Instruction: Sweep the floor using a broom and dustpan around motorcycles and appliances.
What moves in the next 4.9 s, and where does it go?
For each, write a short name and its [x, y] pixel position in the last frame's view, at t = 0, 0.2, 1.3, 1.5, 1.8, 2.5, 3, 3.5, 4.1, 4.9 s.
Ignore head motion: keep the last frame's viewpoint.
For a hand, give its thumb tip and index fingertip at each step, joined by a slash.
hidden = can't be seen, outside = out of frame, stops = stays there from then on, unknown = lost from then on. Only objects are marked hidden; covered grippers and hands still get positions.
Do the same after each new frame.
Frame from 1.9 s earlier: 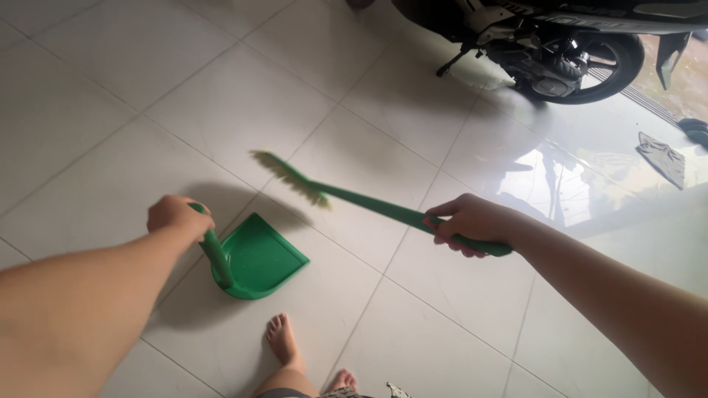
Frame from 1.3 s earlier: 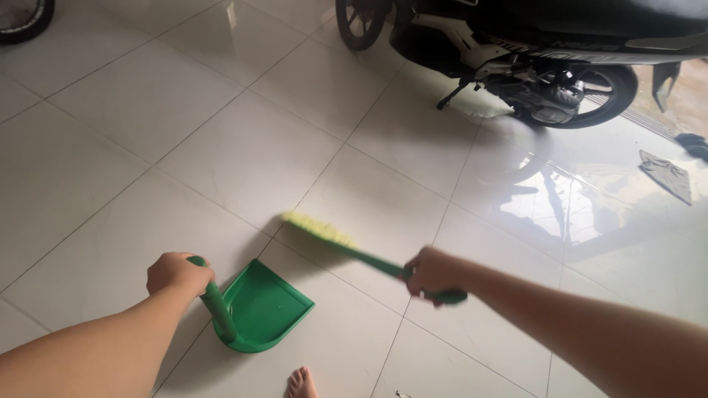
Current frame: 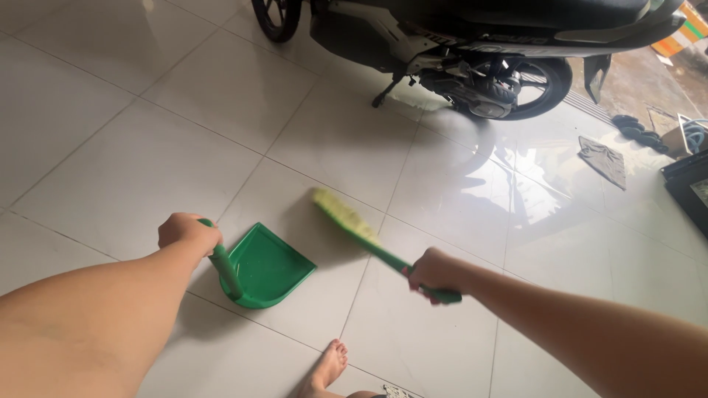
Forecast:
green broom with yellow bristles: [374, 248] [376, 258] [502, 186] [473, 148] [478, 114] [519, 101] [505, 84] [514, 108] [534, 79] [539, 80]
green long-handled dustpan: [260, 268] [282, 255] [339, 147] [352, 120] [378, 93] [430, 74] [440, 101] [441, 118] [444, 111] [436, 106]
left hand: [214, 242]/[213, 235] [243, 229]/[241, 221] [301, 133]/[296, 125] [319, 106]/[315, 98] [356, 69]/[356, 63] [407, 43]/[404, 38] [427, 75]/[424, 71] [418, 90]/[416, 86] [421, 86]/[419, 82] [409, 68]/[407, 65]
right hand: [412, 284]/[416, 288] [453, 289]/[447, 294] [520, 192]/[525, 191] [482, 160]/[488, 161] [506, 140]/[512, 142] [530, 117]/[533, 117] [517, 107]/[518, 108] [559, 131]/[547, 135] [564, 106]/[553, 108] [585, 103]/[572, 108]

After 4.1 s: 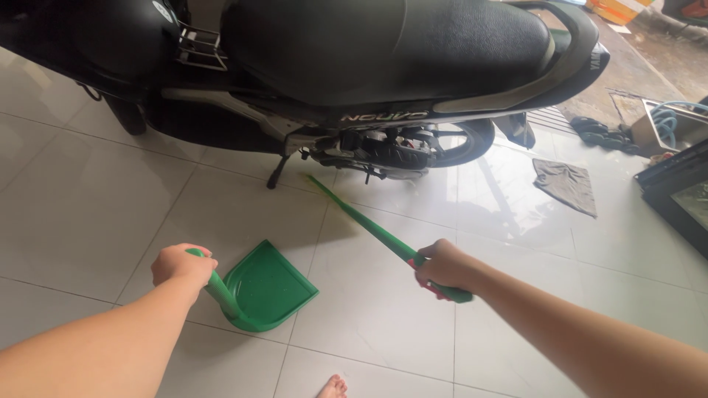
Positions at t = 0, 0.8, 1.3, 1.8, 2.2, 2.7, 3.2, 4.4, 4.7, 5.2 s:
green broom with yellow bristles: [376, 230] [390, 223] [388, 239] [489, 227] [611, 221] [688, 165] [682, 95] [595, 76] [617, 89] [617, 67]
green long-handled dustpan: [261, 289] [237, 295] [264, 253] [358, 224] [473, 211] [600, 192] [646, 136] [634, 112] [632, 127] [628, 131]
left hand: [210, 267]/[208, 258] [168, 259]/[167, 252] [221, 224]/[226, 214] [336, 186]/[343, 181] [455, 164]/[454, 162] [589, 149]/[585, 148] [638, 103]/[634, 104] [628, 109]/[618, 105] [620, 118]/[610, 115] [614, 126]/[607, 124]
right hand: [422, 279]/[413, 271] [457, 264]/[446, 260] [439, 275]/[434, 277] [567, 290]/[541, 276] [676, 266]/[655, 263] outside outside [624, 80]/[615, 82] [657, 82]/[651, 86] [656, 77]/[649, 81]

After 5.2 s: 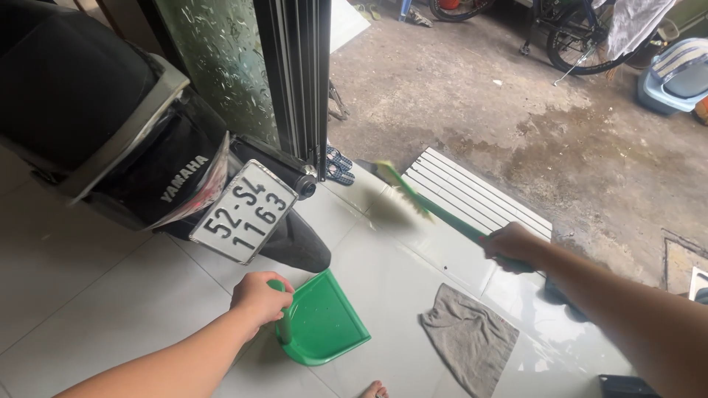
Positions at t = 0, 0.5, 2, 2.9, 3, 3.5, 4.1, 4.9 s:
green broom with yellow bristles: [437, 211] [383, 318] outside outside outside outside outside outside
green long-handled dustpan: [320, 322] [291, 337] outside outside outside outside outside outside
left hand: [286, 304]/[290, 295] [249, 316]/[256, 313] outside outside outside outside outside outside
right hand: [486, 252]/[483, 252] [434, 368]/[439, 365] outside outside outside outside outside outside

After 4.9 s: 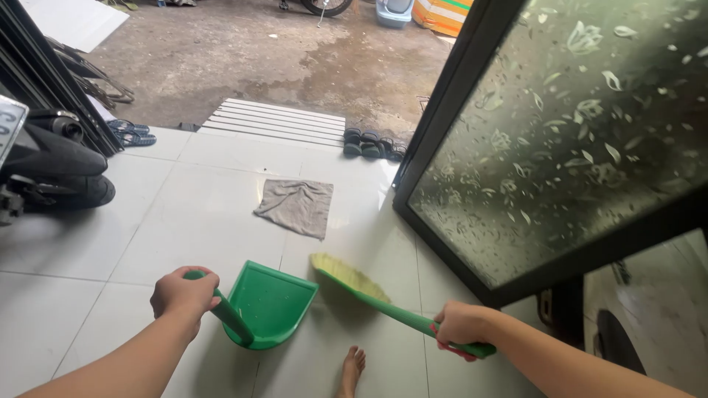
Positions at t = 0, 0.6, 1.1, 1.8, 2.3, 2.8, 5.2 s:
green broom with yellow bristles: [387, 308] [448, 352] [536, 389] outside [413, 381] [470, 385] hidden
green long-handled dustpan: [264, 306] [276, 379] [354, 395] outside outside [312, 389] hidden
black-framed patterned glass door: [559, 144] [559, 144] [559, 144] [559, 144] [559, 144] [559, 144] outside
left hand: [213, 286]/[212, 279] [238, 325]/[239, 317] [305, 350]/[306, 343] outside outside [268, 369]/[273, 359] outside
right hand: [445, 341]/[442, 344] outside outside outside outside outside unknown

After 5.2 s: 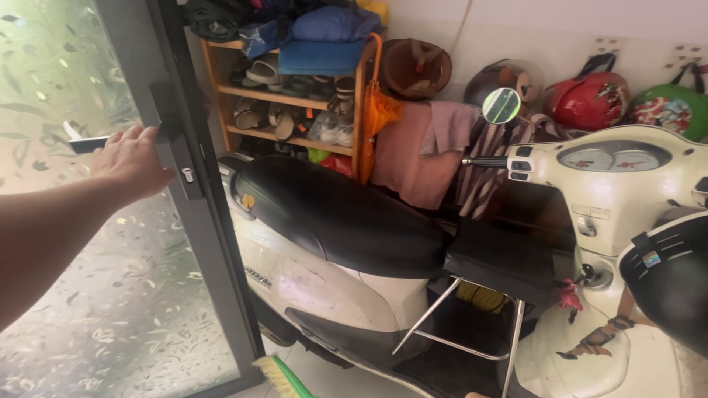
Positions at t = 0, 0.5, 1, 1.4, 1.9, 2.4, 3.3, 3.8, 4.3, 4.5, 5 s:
green broom with yellow bristles: hidden hidden outside outside outside outside [207, 396] [194, 311] [199, 256] [204, 247] [193, 281]
black-framed patterned glass door: [111, 238] [112, 244] [70, 266] [20, 315] outside outside stops
left hand: [171, 173]/[150, 125] [178, 175]/[152, 130] [155, 210]/[120, 160] [106, 231]/[50, 221] [16, 343]/outside outside outside [125, 370]/[92, 371] [110, 298]/[99, 305] [100, 288]/[95, 294] [84, 304]/[83, 310]

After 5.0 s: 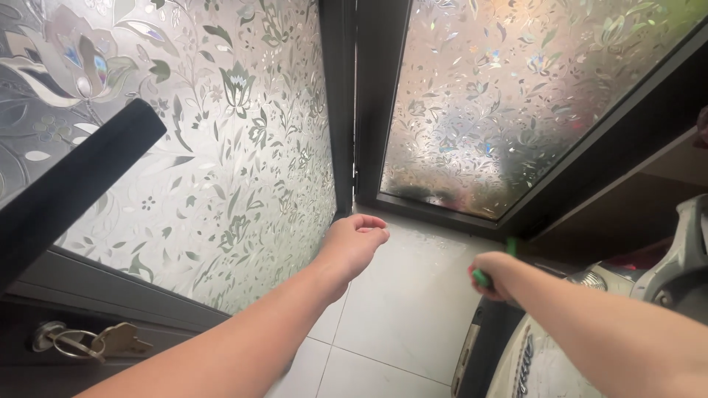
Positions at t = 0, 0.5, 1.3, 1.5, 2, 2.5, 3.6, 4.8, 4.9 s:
green broom with yellow bristles: [482, 276] [438, 281] [443, 300] [436, 272] [377, 318] outside outside outside outside
black-framed patterned glass door: [194, 188] [194, 188] [194, 188] [194, 188] [194, 188] [194, 188] [194, 188] [235, 252] [252, 270]
left hand: [385, 235]/[384, 232] [386, 224]/[388, 221] [372, 236]/[373, 232] [361, 235]/[362, 230] [339, 258]/[341, 250] [302, 345]/[315, 322] outside [225, 378]/[119, 273] outside/[135, 289]
right hand: [473, 271]/[472, 270] [475, 317]/[482, 330] [499, 350]/[490, 348] [482, 320]/[478, 321] [421, 382]/[420, 371] outside outside outside outside

